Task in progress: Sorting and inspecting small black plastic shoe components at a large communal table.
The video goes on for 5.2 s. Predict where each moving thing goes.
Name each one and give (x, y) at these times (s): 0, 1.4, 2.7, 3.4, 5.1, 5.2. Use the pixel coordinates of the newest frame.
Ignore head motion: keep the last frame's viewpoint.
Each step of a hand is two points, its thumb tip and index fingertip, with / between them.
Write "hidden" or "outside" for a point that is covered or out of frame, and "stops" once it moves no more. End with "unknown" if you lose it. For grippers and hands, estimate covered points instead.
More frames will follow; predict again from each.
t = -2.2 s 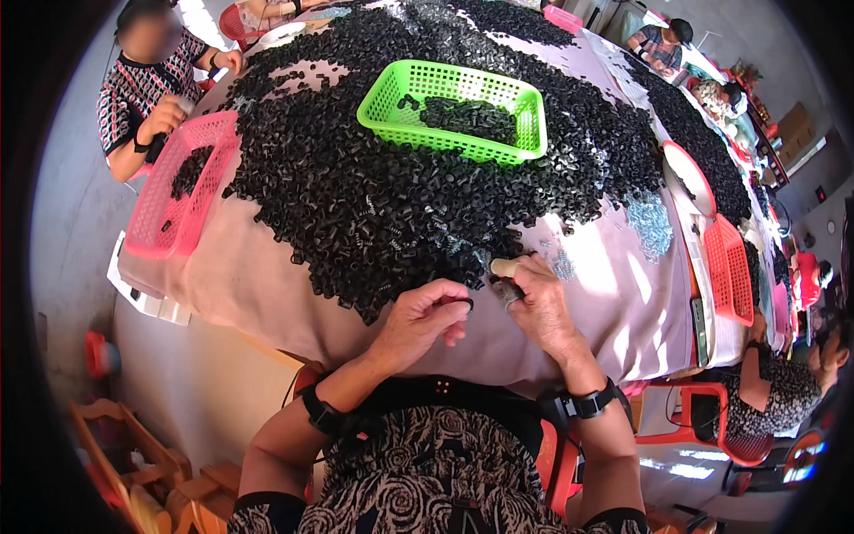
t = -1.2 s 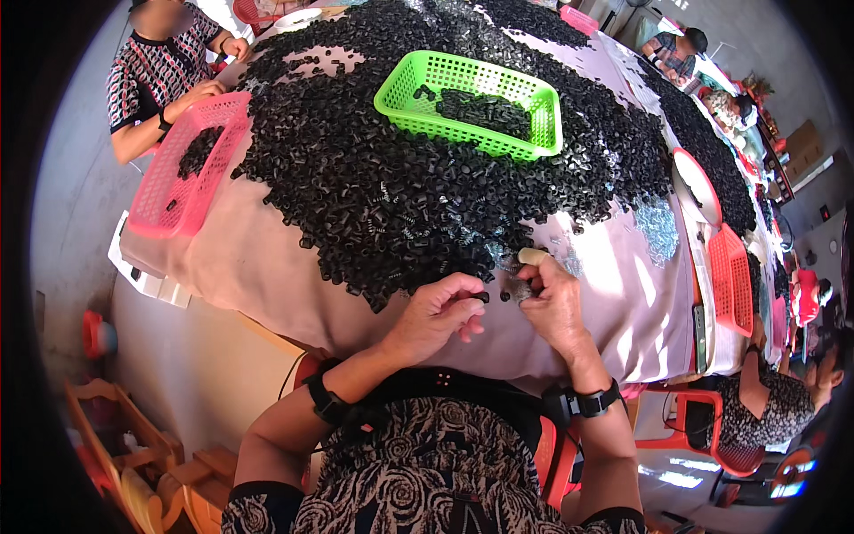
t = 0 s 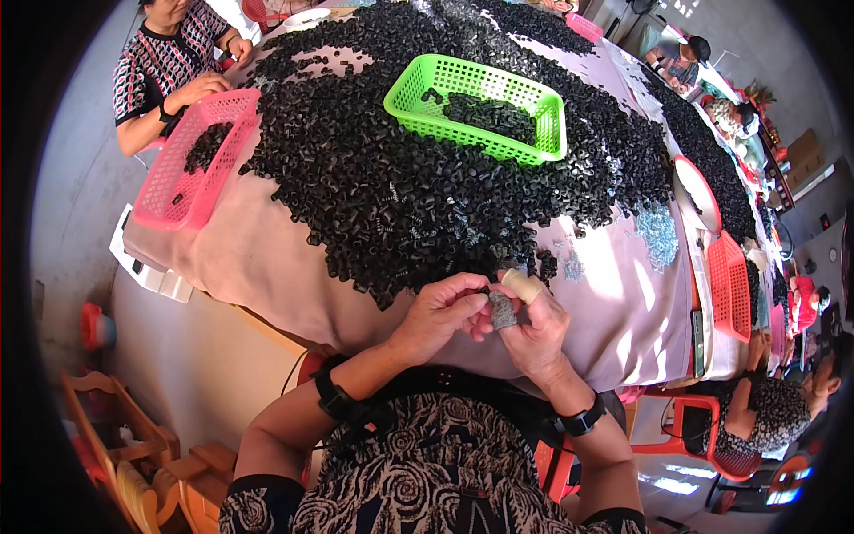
small black plastic clip: (482, 291) (479, 282) (496, 306) stops
left hand: (481, 297)/(491, 288) (475, 290)/(482, 275) (490, 313)/(500, 303) stops
right hand: (499, 299)/(509, 271) (539, 309)/(529, 281) (509, 312)/(514, 300) (505, 318)/(511, 305) (505, 324)/(506, 310) (504, 323)/(505, 310)

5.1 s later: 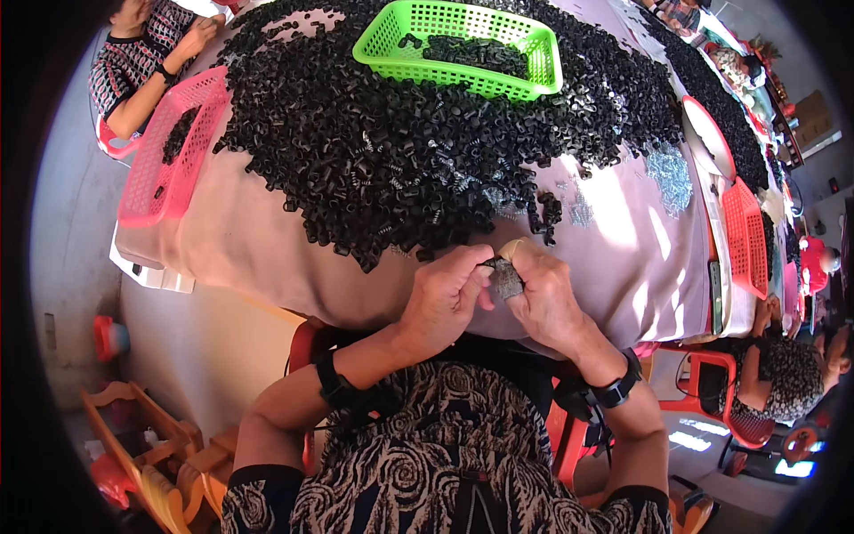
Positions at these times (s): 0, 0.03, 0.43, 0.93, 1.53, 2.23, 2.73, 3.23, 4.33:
small black plastic clip: (490, 263) (489, 261) (493, 261) (497, 288) hidden hidden hidden hidden hidden
left hand: (482, 271)/(493, 255) (481, 270)/(492, 254) (480, 269)/(492, 255) (491, 301)/(507, 286) (506, 334)/(528, 294) (476, 262)/(480, 254) (442, 226)/(452, 224) (467, 248)/(473, 247) (460, 242)/(469, 230)
right hand: (505, 280)/(505, 265) (504, 279)/(503, 264) (510, 271)/(509, 267) (502, 292)/(481, 290) (485, 298)/(480, 311) (590, 53)/(570, 107) (580, 203)/(574, 207) (554, 248)/(543, 214) (544, 229)/(546, 211)

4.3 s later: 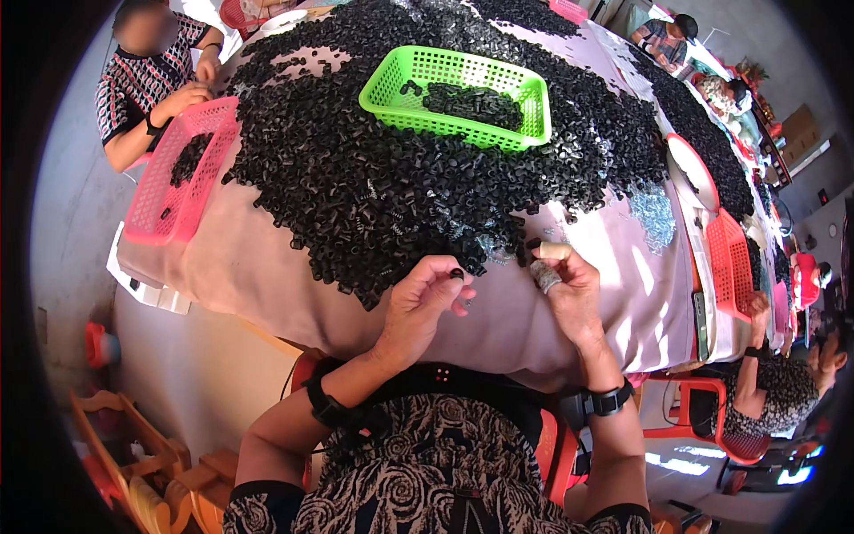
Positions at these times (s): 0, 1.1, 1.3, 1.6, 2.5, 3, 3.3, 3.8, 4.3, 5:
small black plastic clip: (456, 274) (458, 273) (458, 273) (461, 275) (455, 268) (461, 275) (459, 273) (465, 282) (480, 300) (483, 304)
left hand: (456, 284)/(464, 272) (456, 283)/(461, 272) (456, 282)/(462, 271) (459, 285)/(464, 274) (452, 277)/(458, 264) (461, 284)/(466, 273) (458, 281)/(463, 271) (463, 288)/(471, 277) (475, 306)/(486, 296) (478, 312)/(490, 300)
right hand: (533, 271)/(534, 254) (521, 277)/(507, 249) (524, 284)/(509, 253) (524, 289)/(505, 256) (494, 311)/(476, 285) (495, 309)/(478, 275) (488, 304)/(477, 276) (486, 304)/(479, 270) (507, 307)/(495, 262) (496, 306)/(495, 264)

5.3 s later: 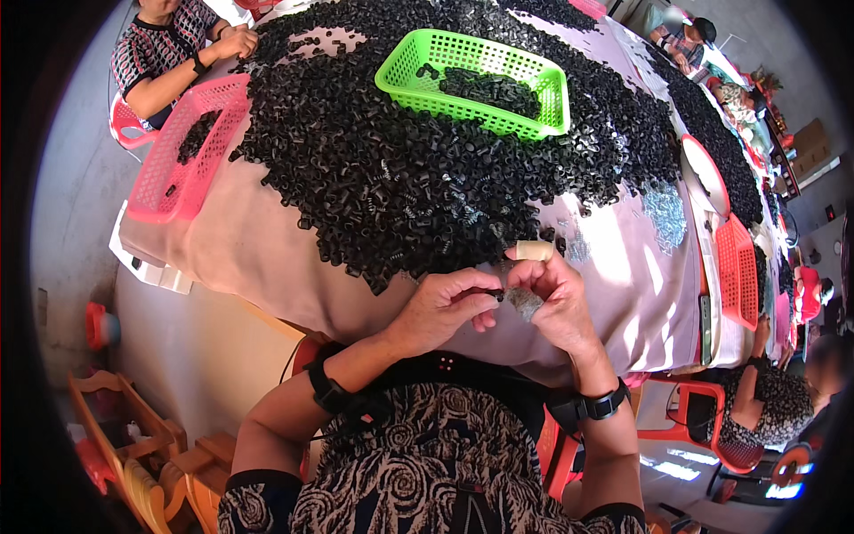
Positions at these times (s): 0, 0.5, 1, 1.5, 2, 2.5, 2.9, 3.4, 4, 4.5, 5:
small black plastic clip: (494, 294) (493, 295) (495, 291) (478, 274) (478, 274) (481, 275) (483, 276) (485, 279) (494, 286) (495, 292) (495, 294)
small black plastic insert: hidden hidden hidden hidden hidden hidden (533, 275) (532, 274) (517, 282) (505, 290) hidden
left hand: (491, 300)/(501, 289) (491, 303)/(501, 292) (487, 298)/(498, 286) (476, 282)/(485, 272) (475, 280)/(485, 270) (480, 283)/(487, 274) (481, 285)/(487, 277) (482, 286)/(491, 277) (490, 295)/(499, 283) stops
right hand: (507, 293)/(512, 251) (506, 294)/(510, 253) (520, 289)/(508, 267) (563, 250)/(560, 236) (526, 261)/(518, 247) (548, 277)/(546, 262) (551, 294)/(548, 270) (552, 288)/(538, 265) (522, 289)/(524, 276) (514, 299)/(513, 285) (510, 299)/(512, 290)

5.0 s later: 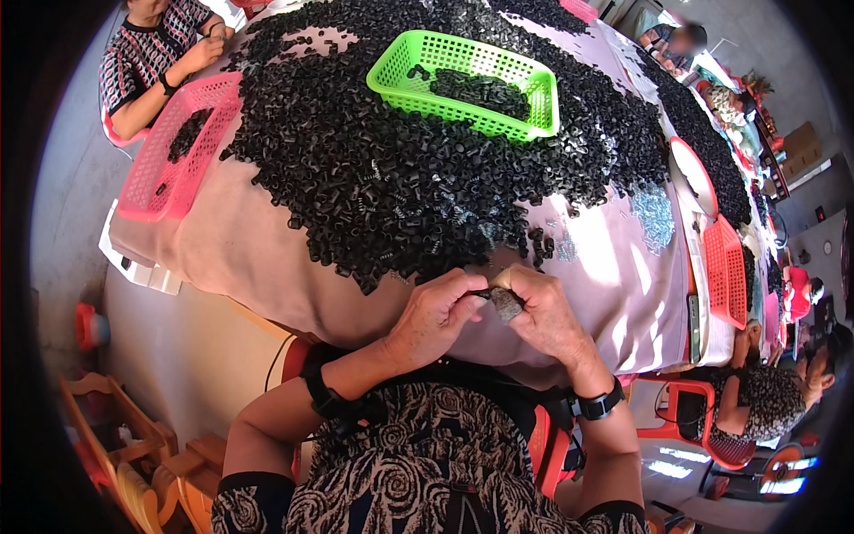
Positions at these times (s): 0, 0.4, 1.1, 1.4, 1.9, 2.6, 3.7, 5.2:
small black plastic clip: (484, 294) (485, 300) (486, 307) (491, 306) (491, 301) (496, 313) hidden hidden
left hand: (475, 297)/(486, 286) (478, 304)/(488, 297) (478, 314)/(492, 306) (478, 315)/(492, 301) (481, 307)/(491, 297) (490, 323)/(511, 306) (482, 330)/(486, 318) (475, 336)/(483, 331)
right hand: (500, 299)/(501, 290) (503, 313)/(508, 299) (512, 329)/(510, 310) (500, 315)/(503, 309) (505, 305)/(506, 306) (497, 317)/(475, 323) (484, 302)/(481, 332) (445, 328)/(456, 359)

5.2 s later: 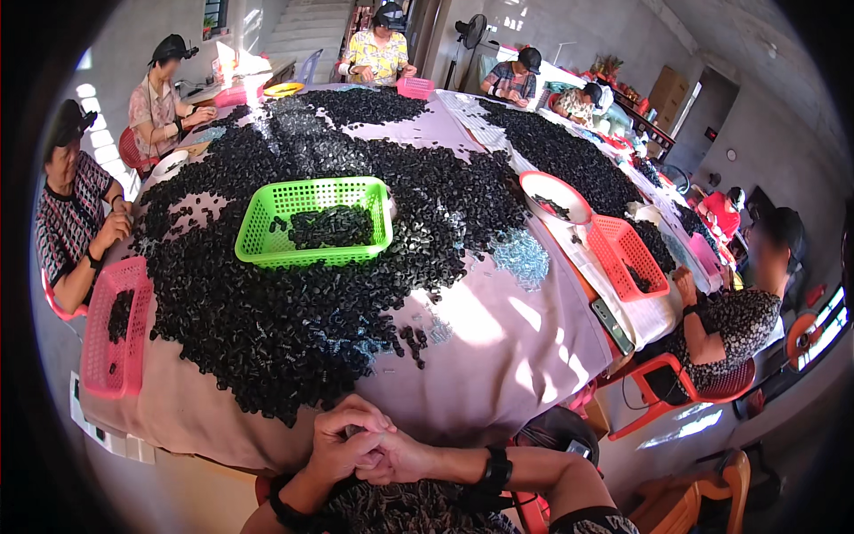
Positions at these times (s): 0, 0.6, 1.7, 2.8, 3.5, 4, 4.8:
small black plastic clip: hidden hidden hidden (410, 355) (372, 393) (369, 390) (380, 398)
left hand: (377, 433)/(379, 428) (368, 405)/(377, 395) (356, 396)/(366, 419) (371, 403)/(372, 396) (370, 402)/(372, 386) (369, 399)/(370, 383) (379, 406)/(382, 394)
right hand: (355, 434)/(376, 455) (350, 204)/(363, 250) (433, 363)/(429, 357) (421, 361)/(411, 352) (414, 360)/(407, 347) (411, 378)/(386, 362) (402, 393)/(375, 372)

